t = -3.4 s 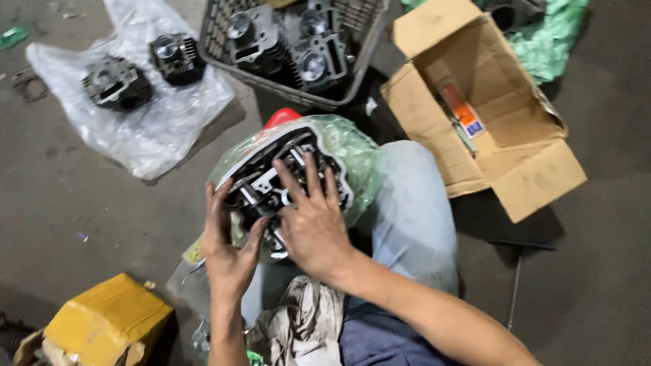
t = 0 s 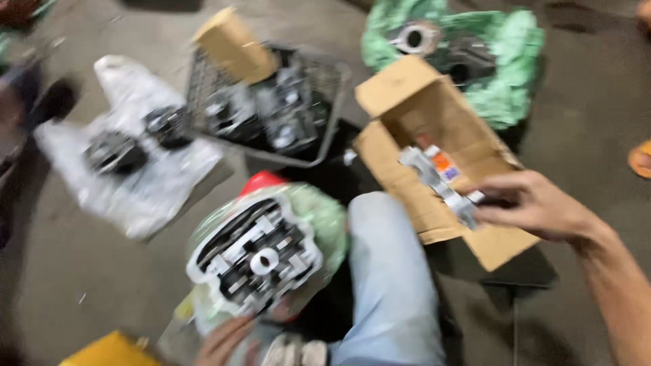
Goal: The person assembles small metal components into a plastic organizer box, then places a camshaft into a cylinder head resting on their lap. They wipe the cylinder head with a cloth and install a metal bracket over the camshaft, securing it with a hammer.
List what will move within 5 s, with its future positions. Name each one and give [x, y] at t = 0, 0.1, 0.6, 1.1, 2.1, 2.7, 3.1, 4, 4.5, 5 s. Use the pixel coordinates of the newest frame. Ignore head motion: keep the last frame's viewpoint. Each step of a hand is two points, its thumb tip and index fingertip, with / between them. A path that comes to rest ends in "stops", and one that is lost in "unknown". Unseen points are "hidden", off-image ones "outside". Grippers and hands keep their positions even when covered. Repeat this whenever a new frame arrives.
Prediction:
silver camshaft holder bracket: [439, 187] [418, 232] outside outside [261, 318] [229, 295] [227, 275] [224, 273] [223, 271] [225, 267]
left hand: [272, 354]/[266, 329] [299, 358]/[289, 342] outside outside [212, 336]/[224, 335] [199, 339]/[175, 316] [201, 313]/[191, 307] [205, 307]/[197, 303] stops
right hand: [479, 220]/[461, 197] [465, 262]/[442, 238] outside outside/[296, 364] [306, 287]/[296, 262] [281, 288]/[255, 264] [265, 263]/[246, 248] [261, 252]/[255, 249] [262, 246]/[256, 245] [268, 244]/[262, 243]

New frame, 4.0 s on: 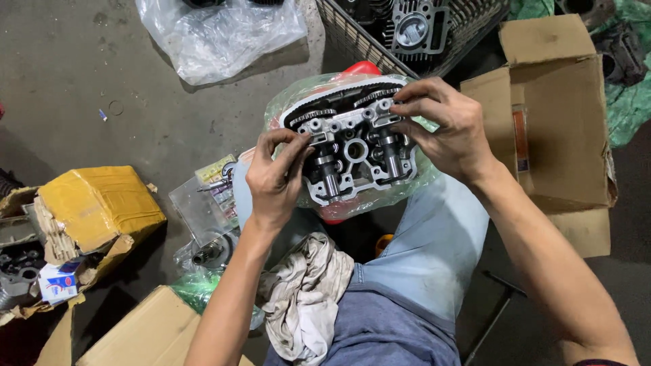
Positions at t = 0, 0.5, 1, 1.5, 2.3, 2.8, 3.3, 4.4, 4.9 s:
silver camshaft holder bracket: [349, 120] [349, 118] [351, 116] [350, 116] [347, 116] [348, 115] [355, 114] [367, 138] [346, 132]
left hand: [311, 145]/[310, 135] [311, 144]/[311, 132] [311, 143]/[312, 131] [313, 143]/[313, 131] [310, 140]/[307, 132] [314, 140]/[311, 132] [319, 140]/[314, 131] [324, 165]/[322, 149] [312, 157]/[309, 147]
right hand: [393, 119]/[393, 111] [393, 115]/[394, 108] [396, 118]/[398, 111] [395, 116]/[396, 113] [394, 110]/[394, 108] [396, 114]/[398, 109] [398, 113]/[397, 108] [414, 148]/[411, 129] [387, 135]/[391, 120]

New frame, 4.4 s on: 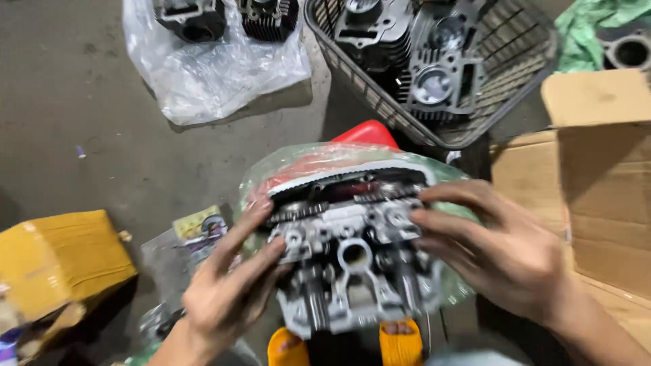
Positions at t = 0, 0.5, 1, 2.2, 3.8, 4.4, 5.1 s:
silver camshaft holder bracket: [348, 223] [336, 181] [332, 167] [324, 170] [330, 207] [345, 190] [361, 189]
left hand: [286, 258]/[281, 239] [283, 229]/[277, 220] [280, 213]/[275, 207] [279, 215]/[274, 207] [256, 242]/[251, 230] [304, 235]/[303, 225] [303, 241]/[306, 231]
right hand: [419, 240]/[415, 215] [387, 200]/[390, 183] [383, 180]/[387, 171] [382, 180]/[381, 175] [428, 202]/[428, 200] [417, 204]/[416, 193] [412, 211]/[417, 196]

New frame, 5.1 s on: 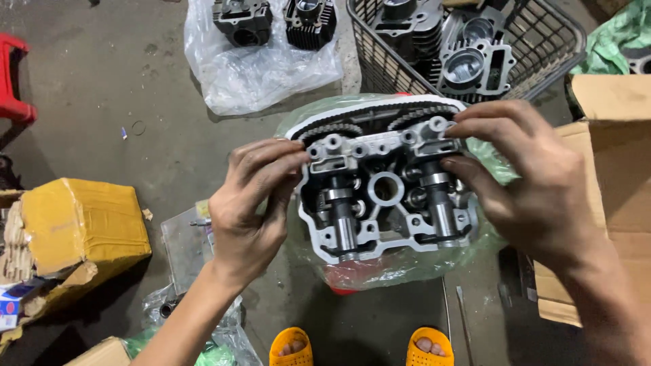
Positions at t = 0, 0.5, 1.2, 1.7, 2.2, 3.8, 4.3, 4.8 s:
silver camshaft holder bracket: [378, 145] [383, 139] [411, 143] [420, 143] [412, 141] [408, 157] stops
blue T-handle wrench: [446, 303] [446, 303] [446, 303] [446, 303] [446, 303] outside [571, 222] [489, 165]
left hand: [297, 180]/[302, 154] [320, 247]/[248, 139] [327, 242]/[270, 176] [325, 235]/[260, 171] [349, 231]/[286, 170] [283, 194]/[285, 145] [331, 211]/[299, 144] [322, 210]/[298, 152]
right hand: [446, 157]/[457, 130] [343, 170]/[321, 114] [364, 179]/[346, 128] [371, 178]/[351, 144] [359, 165]/[337, 150] outside [635, 317]/[627, 271] [558, 281]/[534, 207]

